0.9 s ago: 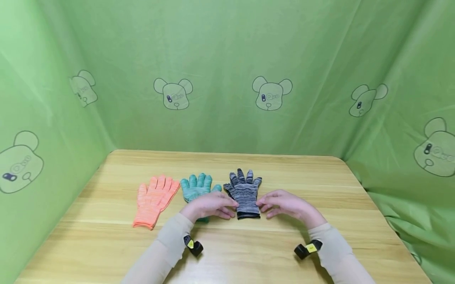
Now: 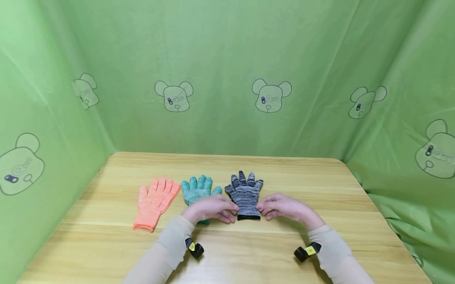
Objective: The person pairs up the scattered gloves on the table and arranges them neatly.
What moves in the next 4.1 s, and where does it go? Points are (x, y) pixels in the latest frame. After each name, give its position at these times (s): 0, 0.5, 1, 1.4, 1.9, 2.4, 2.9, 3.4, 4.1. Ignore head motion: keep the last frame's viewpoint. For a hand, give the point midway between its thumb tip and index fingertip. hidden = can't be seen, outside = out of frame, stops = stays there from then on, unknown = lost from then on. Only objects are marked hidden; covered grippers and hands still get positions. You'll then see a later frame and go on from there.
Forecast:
left hand: (248, 209) (253, 197) (253, 199) (253, 200) (250, 202) (251, 202) (251, 203) (249, 199) (239, 185)
right hand: (270, 206) (274, 188) (271, 176) (270, 180) (268, 180) (268, 178) (272, 181) (272, 179) (264, 176)

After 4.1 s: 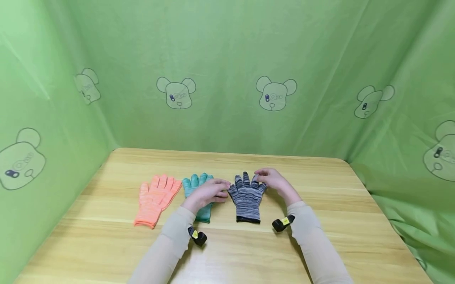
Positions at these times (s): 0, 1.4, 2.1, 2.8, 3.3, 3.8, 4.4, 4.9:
left hand: (241, 184) (242, 177) (243, 181) (246, 184) (246, 180) (247, 179) stops

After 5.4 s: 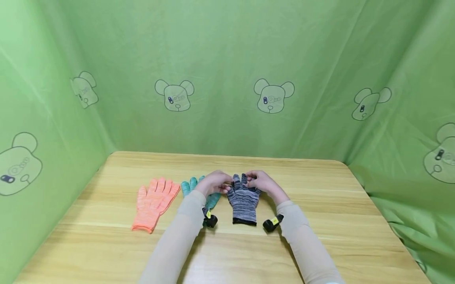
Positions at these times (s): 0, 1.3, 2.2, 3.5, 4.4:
left hand: (245, 179) (250, 186) (255, 191) (253, 189) (257, 199)

